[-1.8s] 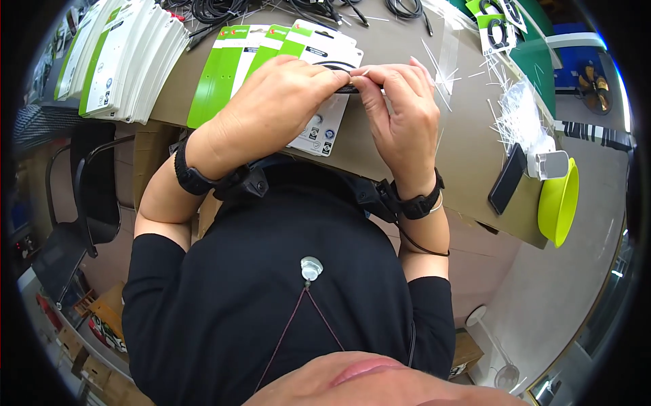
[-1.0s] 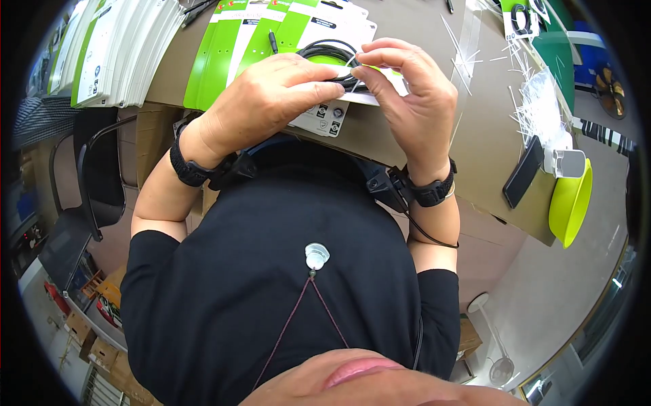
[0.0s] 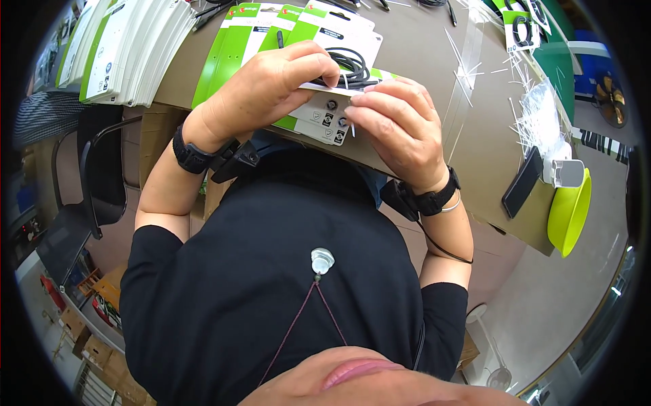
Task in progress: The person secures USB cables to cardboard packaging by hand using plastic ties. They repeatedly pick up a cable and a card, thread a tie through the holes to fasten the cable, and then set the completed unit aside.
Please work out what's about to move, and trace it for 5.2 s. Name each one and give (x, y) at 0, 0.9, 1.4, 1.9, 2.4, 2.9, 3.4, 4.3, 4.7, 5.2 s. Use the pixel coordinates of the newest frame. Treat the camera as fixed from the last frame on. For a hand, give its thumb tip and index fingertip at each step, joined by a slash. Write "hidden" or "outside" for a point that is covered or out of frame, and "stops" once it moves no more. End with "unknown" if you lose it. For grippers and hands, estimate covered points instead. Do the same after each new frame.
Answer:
green and white packaging card: (341, 86) (331, 101) (331, 101) (330, 100) (329, 99) (333, 97) (337, 98) (337, 120) stops
coiled black USB cable: (339, 69) hidden hidden hidden hidden hidden hidden (342, 112) (341, 113) (337, 117)
white zip tie: (349, 96) (353, 86) (356, 94) (354, 93) (344, 88) (374, 79) (371, 84) (339, 147) stops
left hand: (308, 90)/(327, 79) (345, 79)/(346, 68) (338, 89)/(342, 83) (335, 90)/(339, 84) (336, 86)/(336, 77) (338, 97)/(352, 86) (334, 83)/(345, 72) (330, 91)/(330, 74) (326, 93)/(333, 79) (317, 104)/(332, 84)
right hand: (362, 122)/(357, 116) (374, 87)/(369, 83) (365, 97)/(367, 86) (362, 103)/(365, 88) (351, 93)/(359, 83) (374, 80)/(374, 77) (377, 104)/(386, 84) (369, 112)/(372, 94) (359, 77)/(353, 65) (370, 94)/(370, 85)

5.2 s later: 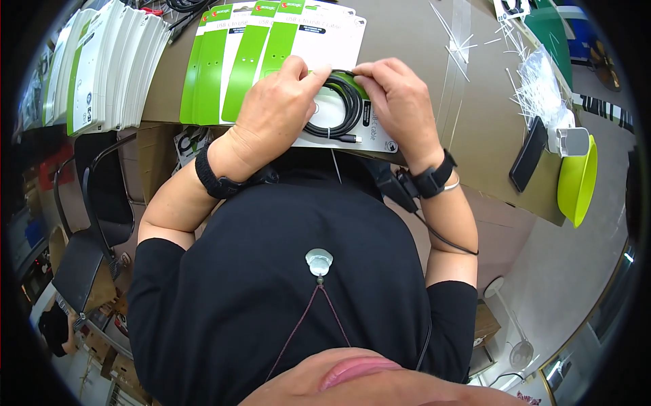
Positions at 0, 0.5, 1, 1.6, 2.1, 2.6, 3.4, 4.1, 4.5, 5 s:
green and white packaging card: (331, 112) (326, 111) (330, 112) (334, 74) (280, 53) (222, 38) (342, 51) (357, 37) (361, 43) (361, 45)
coiled black USB cable: (330, 108) (326, 111) (322, 111) (308, 84) (257, 55) (279, 58) (315, 67) (341, 47) (343, 58) (341, 62)
white zip tie: (331, 140) (330, 142) (331, 148) (334, 102) (297, 75) (230, 77) (352, 84) hidden hidden hidden
white zip tie: hidden hidden hidden (461, 54) (460, 25) (308, 61) (315, 65) (384, 52) (374, 56) (352, 63)
left hand: (307, 97)/(320, 75) (304, 100)/(319, 76) (323, 93)/(310, 76) (293, 63)/(298, 55) (243, 47)/(279, 37) (219, 43)/(288, 30) (294, 51)/(311, 28) (335, 58)/(342, 25) stops
right hand: (360, 79)/(360, 70) (340, 97)/(341, 80) (346, 92)/(343, 78) (467, 53)/(473, 50) (462, 46)/(449, 39) (363, 93)/(363, 87) (436, 60)/(448, 42) (381, 61)/(365, 58) (375, 68)/(361, 67) (364, 79)/(365, 82)

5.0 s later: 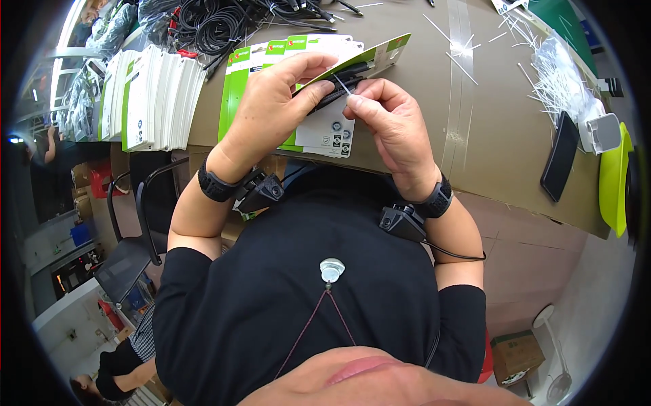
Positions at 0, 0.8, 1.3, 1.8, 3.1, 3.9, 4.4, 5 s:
green and white packaging card: (351, 69) (354, 80) (321, 74) (330, 86) (339, 96) (341, 94) (340, 94) (342, 83)
coiled black USB cable: (336, 87) (344, 92) (334, 94) (326, 97) (335, 98) stops
white zip tie: hidden hidden hidden (347, 101) (360, 104) (358, 105) (354, 111) (348, 119)
white zip tie: (343, 86) (341, 92) (338, 76) (316, 73) (325, 75) (327, 77) (328, 75) (318, 71)
left hand: (329, 84)/(332, 59) (331, 107)/(340, 80) (326, 113)/(348, 94) (311, 81)/(314, 61) (320, 81)/(308, 59) (315, 91)/(315, 73) (320, 95)/(321, 77) (317, 85)/(328, 70)
right hand: (355, 99)/(358, 101) (346, 98)/(349, 100) (335, 59)/(337, 44) (375, 42)/(381, 24) (355, 68)/(357, 58) (344, 53)/(338, 47) (346, 77)/(345, 68) (325, 108)/(341, 57)

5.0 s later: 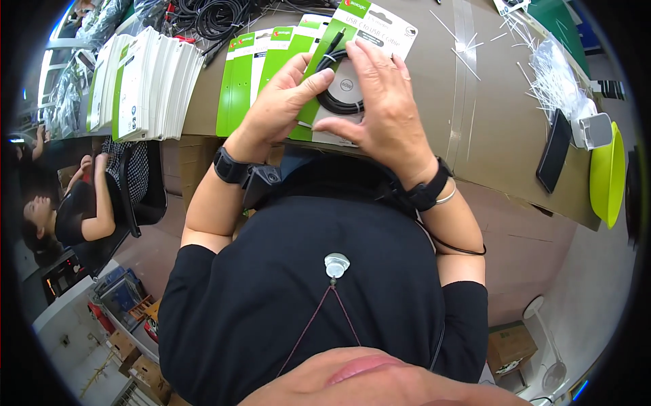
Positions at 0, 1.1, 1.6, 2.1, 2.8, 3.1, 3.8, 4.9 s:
green and white packaging card: (354, 71) (391, 91) (341, 47) (342, 53) (349, 70) (353, 57) (314, 42) (297, 37)
coiled black USB cable: (344, 83) (373, 110) (335, 60) (334, 60) (348, 73) (345, 71) (305, 54) (287, 48)
white zip tie: (359, 107) (411, 122) (367, 54) (371, 59) (376, 66) (378, 69) (336, 43) (315, 31)
white zip tie: (331, 58) (352, 75) (305, 40) (313, 38) (333, 52) (322, 50) (280, 38) (263, 36)
left hand: (329, 71)/(338, 58) (321, 81)/(359, 73) (306, 59)/(323, 35) (316, 60)/(329, 43) (339, 76)/(342, 51) (326, 75)/(330, 47) (278, 67)/(288, 42) (258, 61)/(275, 41)
right hand: (336, 96)/(357, 44) (371, 90)/(371, 61) (400, 51)/(403, 35) (338, 90)/(344, 78) (357, 51)/(359, 40) (476, 25)/(469, 11) (536, 88)/(536, 82) (508, 64)/(509, 59)

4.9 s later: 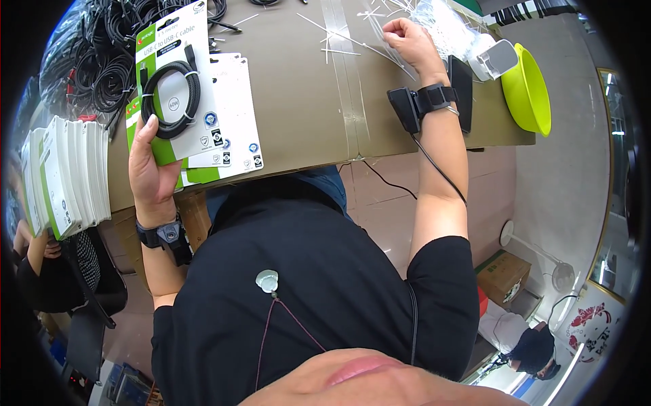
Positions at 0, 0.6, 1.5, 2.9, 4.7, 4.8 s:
green and white packaging card: (177, 86) (172, 85) (192, 77) (206, 46) (212, 38) (208, 42)
coiled black USB cable: (171, 99) (163, 91) (178, 74) (217, 59) (211, 36) (205, 38)
white zip tie: (191, 74) hidden hidden (206, 42) hidden hidden
white zip tie: (380, 30) outside (200, 117) (217, 81) (194, 88) (191, 90)
left hand: (150, 121)/(160, 96) (137, 113)/(157, 92) (146, 112)/(175, 98) (182, 108)/(168, 81) (185, 99)/(169, 74) (180, 98)/(165, 71)
right hand: (387, 34)/(388, 29) (342, 23)/(335, 20) (234, 111)/(234, 106) (219, 101)/(217, 102) (249, 69)/(235, 59) (254, 67)/(239, 56)

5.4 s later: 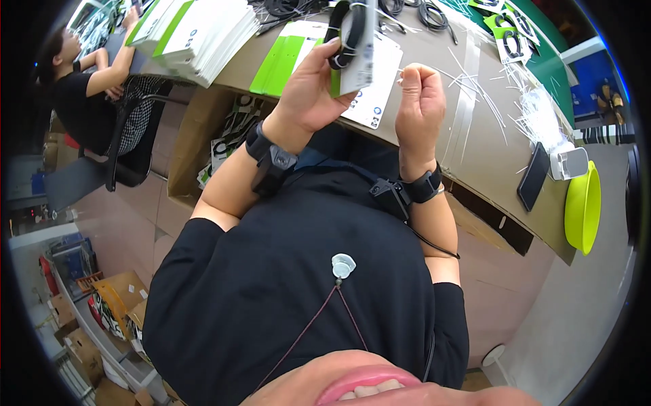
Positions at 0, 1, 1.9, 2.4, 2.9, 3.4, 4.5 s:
green and white packaging card: (358, 43) (374, 52) (515, 54) stops
coiled black USB cable: (344, 36) (369, 46) (516, 53) stops
white zip tie: (348, 50) (373, 91) hidden hidden hidden hidden hidden
coiled black USB cable: (432, 16) (432, 16) (432, 16) (432, 16) (432, 16) (434, 16) (377, 31)
left hand: (330, 44)/(359, 38) (336, 67)/(348, 61) (325, 90)/(324, 63) (317, 86)/(318, 62) (324, 91)/(322, 65) (358, 110)/(364, 82) (366, 27)/(375, 39)
right hand: (407, 72)/(406, 67) (409, 101)/(406, 87) (508, 31)/(504, 33) (459, 44)/(457, 43) (460, 47)/(456, 44) (432, 25)/(436, 15) (434, 42)/(421, 30)

